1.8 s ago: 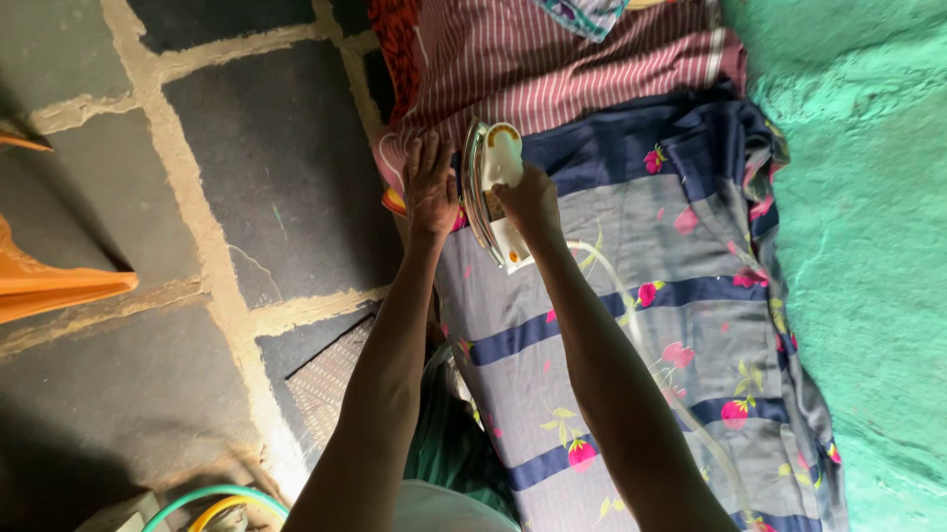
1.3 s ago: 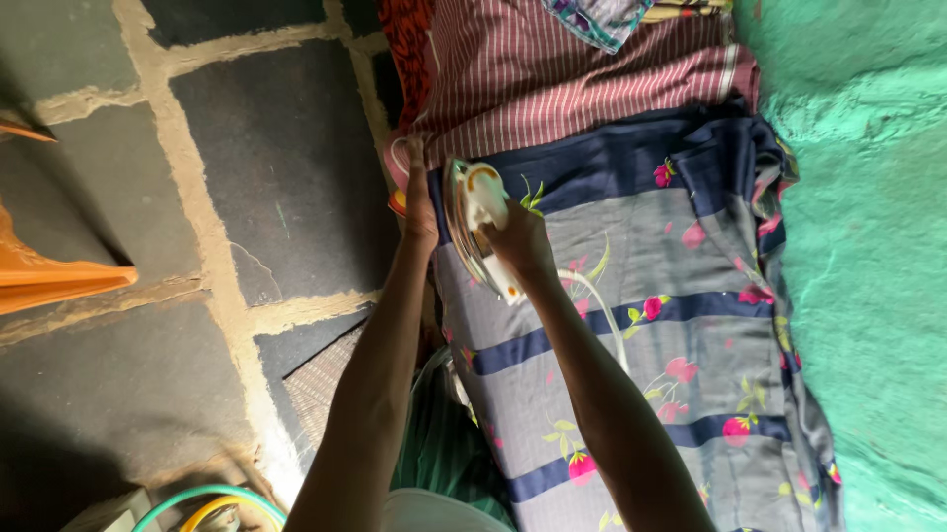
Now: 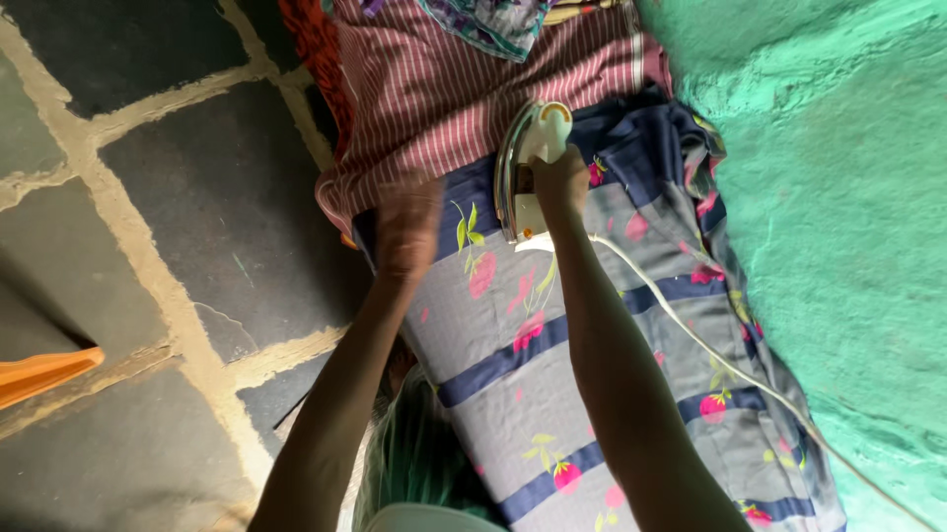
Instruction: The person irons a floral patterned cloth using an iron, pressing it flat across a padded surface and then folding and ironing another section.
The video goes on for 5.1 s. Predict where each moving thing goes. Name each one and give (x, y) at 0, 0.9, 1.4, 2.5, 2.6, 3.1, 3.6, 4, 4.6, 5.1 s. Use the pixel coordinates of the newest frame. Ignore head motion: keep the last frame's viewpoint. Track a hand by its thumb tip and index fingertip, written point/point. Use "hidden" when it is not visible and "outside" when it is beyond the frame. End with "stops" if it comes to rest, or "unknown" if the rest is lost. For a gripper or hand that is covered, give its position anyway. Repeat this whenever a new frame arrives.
white and teal clothes iron: (530, 170) (564, 195) (591, 129) (572, 167) (565, 197) (530, 264) (526, 217) (510, 286) (490, 256) (521, 224)
left hand: (434, 207)/(441, 183) (493, 177)/(488, 136) (499, 165)/(494, 122) (535, 147)/(547, 116) (534, 144)/(547, 113) (475, 207)/(473, 173) (432, 211)/(420, 176) (423, 202)/(404, 168) (417, 202)/(397, 170) (422, 209)/(403, 176)
right hand: (535, 153)/(561, 148) (570, 187)/(596, 186) (600, 112)/(623, 117) (576, 168)/(595, 160) (568, 206)/(587, 192) (533, 262)/(548, 254) (527, 221)/(542, 213) (513, 289)/(526, 282) (497, 255)/(508, 237) (523, 223)/(539, 221)

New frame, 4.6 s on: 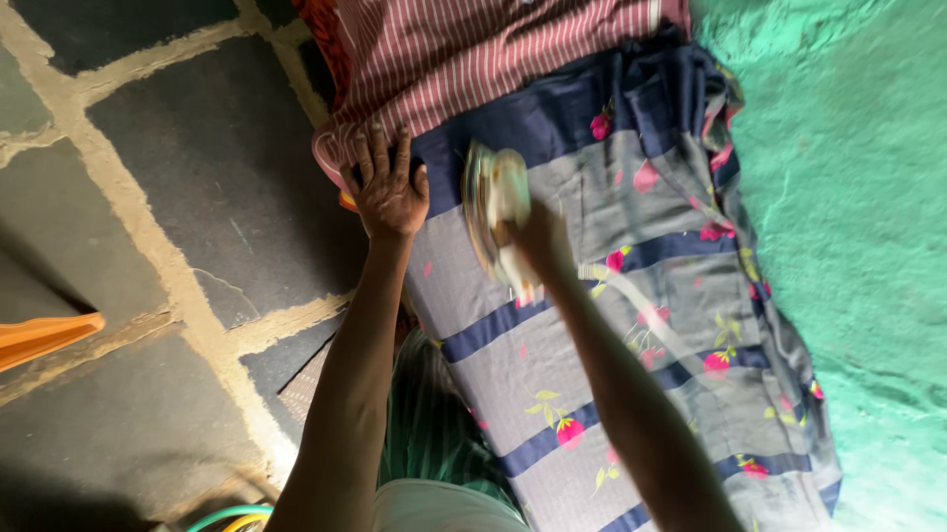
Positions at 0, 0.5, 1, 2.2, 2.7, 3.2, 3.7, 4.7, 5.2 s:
white and teal clothes iron: (499, 219) (530, 186) (518, 230) (502, 287) (573, 501) (563, 301) (569, 142) (564, 383) (501, 145)
left hand: (424, 162)/(403, 128) (429, 169)/(409, 134) (474, 185)/(474, 143) (446, 161)/(434, 126) (443, 157)/(436, 123) (517, 234)/(517, 196) (509, 210)/(507, 173) (510, 225)/(504, 185) (435, 201)/(426, 166)
right hand: (506, 217)/(518, 199) (533, 184)/(549, 183) (524, 234)/(538, 229) (505, 295)/(524, 288) (572, 505)/(585, 504) (570, 307)/(586, 308) (582, 120)/(602, 117) (570, 389)/(588, 390) (505, 129)/(525, 123)

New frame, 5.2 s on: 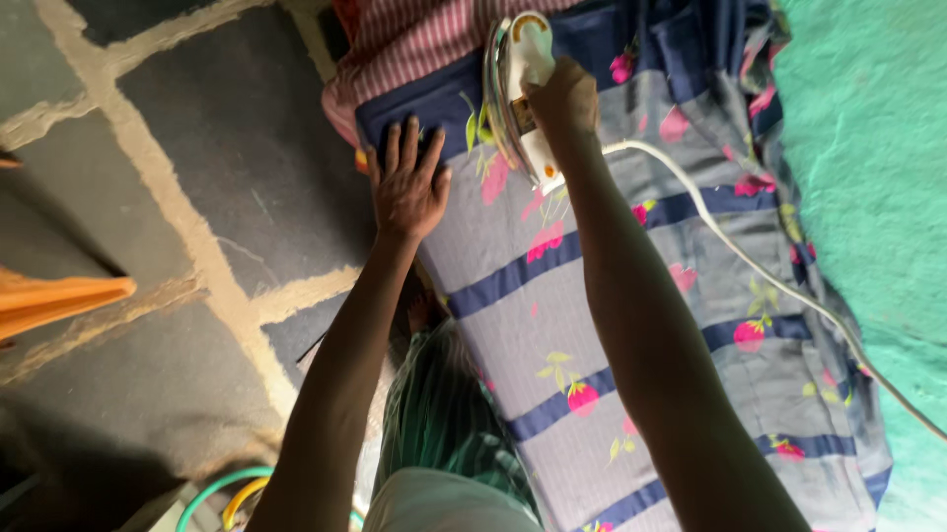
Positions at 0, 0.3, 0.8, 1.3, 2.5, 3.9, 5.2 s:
white and teal clothes iron: (521, 100) (519, 200) (521, 263) (462, 118) (467, 185) (633, 128) (585, 49)
left hand: (448, 165)/(439, 127) (440, 127)/(426, 90) (434, 123)/(414, 85) (391, 119)/(389, 76) (382, 104)/(394, 62) (516, 206)/(505, 165) (532, 269)/(531, 227)
right hand: (525, 81)/(549, 73) (525, 195)/(545, 189) (525, 257)/(544, 257) (468, 109)/(482, 94) (473, 193)/(489, 170) (646, 134)/(664, 128) (602, 28)/(625, 15)

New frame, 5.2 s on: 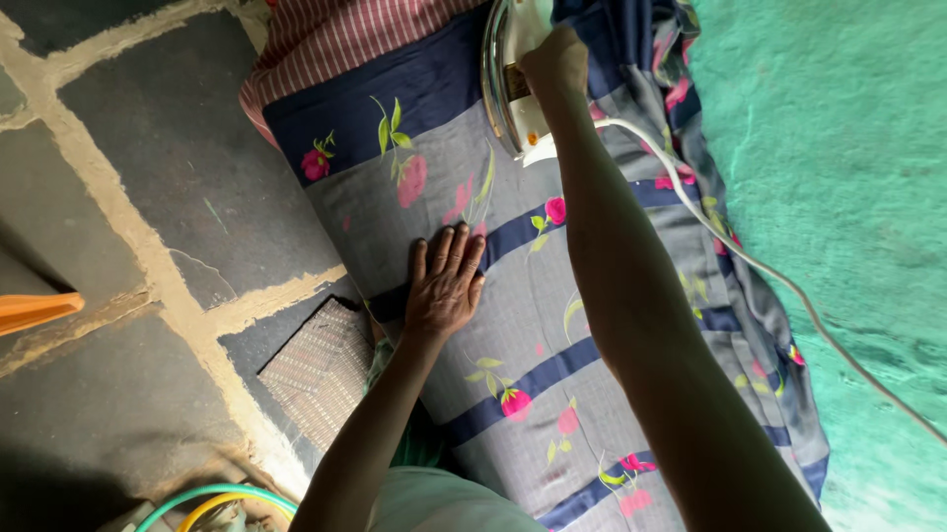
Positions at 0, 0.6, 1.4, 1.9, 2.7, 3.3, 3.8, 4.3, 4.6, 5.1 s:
white and teal clothes iron: (518, 74) (570, 412) (578, 203) (576, 463) (619, 353) outside outside outside (577, 501) (591, 375)
left hand: (481, 272)/(477, 232) (487, 255)/(483, 214) (513, 232)/(524, 192) (511, 239)/(520, 198) (499, 349)/(503, 310) (478, 370)/(494, 311) (478, 379)/(496, 353) (482, 378)/(488, 339) (485, 374)/(490, 335) (489, 348)/(502, 317)
right hand: (530, 55)/(550, 44) (575, 421)/(595, 408) (589, 206)/(603, 191) (581, 475)/(601, 468) (627, 362)/(635, 349) outside outside outside (581, 510)/(601, 503) (594, 383)/(624, 376)

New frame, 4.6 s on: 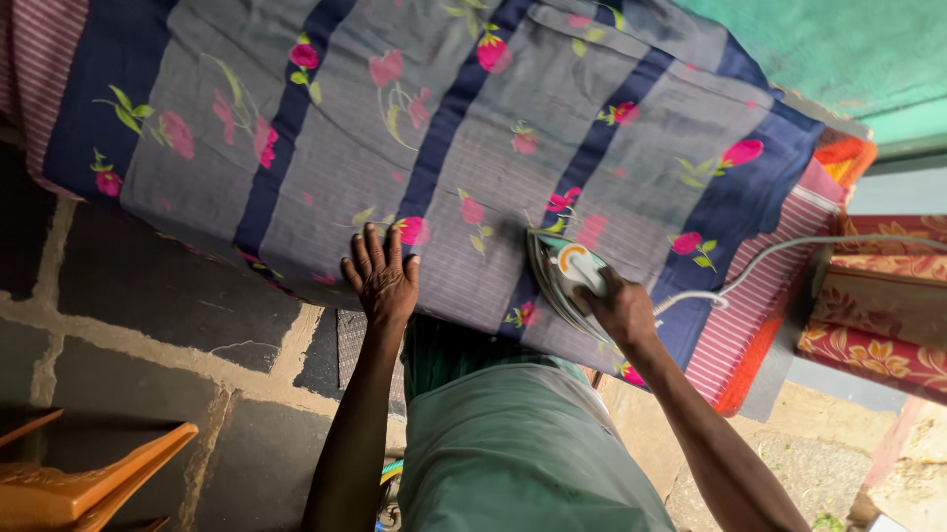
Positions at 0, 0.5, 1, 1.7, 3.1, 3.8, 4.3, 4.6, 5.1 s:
white and teal clothes iron: (574, 285) (478, 179) (585, 341) (747, 268) (781, 278) (783, 198) (737, 270) (668, 250) (692, 218)
left hand: (416, 255)/(391, 224) (395, 233)/(378, 203) (385, 229)/(369, 199) (392, 225)/(366, 196) (425, 203)/(402, 169) (474, 111)/(456, 82) (477, 105)/(458, 70) (550, 189)/(563, 158) (589, 158)/(593, 121)
right hand: (578, 288)/(600, 270) (488, 182)/(502, 153) (607, 354)/(593, 339) (751, 269)/(773, 275) (791, 268)/(795, 273) (795, 189)/(809, 201) (744, 267)/(756, 271) (677, 255)/(700, 252) (690, 213)/(713, 206)

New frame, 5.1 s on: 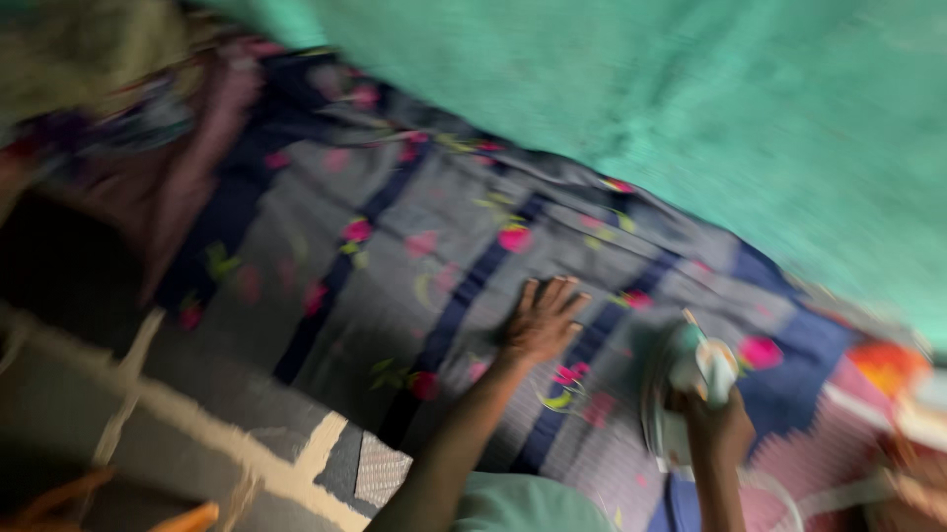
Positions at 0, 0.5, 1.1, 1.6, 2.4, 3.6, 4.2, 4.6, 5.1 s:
white and teal clothes iron: (691, 396) (746, 405) (638, 454) (483, 346) (518, 433) (454, 405) (361, 267) (356, 272) (289, 192)
left hand: (577, 326)/(583, 292) (584, 315)/(586, 278) (443, 343)/(432, 311) (346, 361)/(322, 338) (343, 358)/(320, 333) (341, 354)/(318, 331) (354, 326)/(337, 304) (291, 210)/(282, 184) (246, 162)/(231, 142)
right hand: (687, 392)/(714, 386) (764, 403)/(787, 415) (639, 460)/(667, 442) (493, 350)/(510, 325) (520, 438)/(541, 417) (453, 407)/(471, 386) (360, 257)/(376, 244) (355, 267)/(374, 256) (289, 183)/(301, 169)

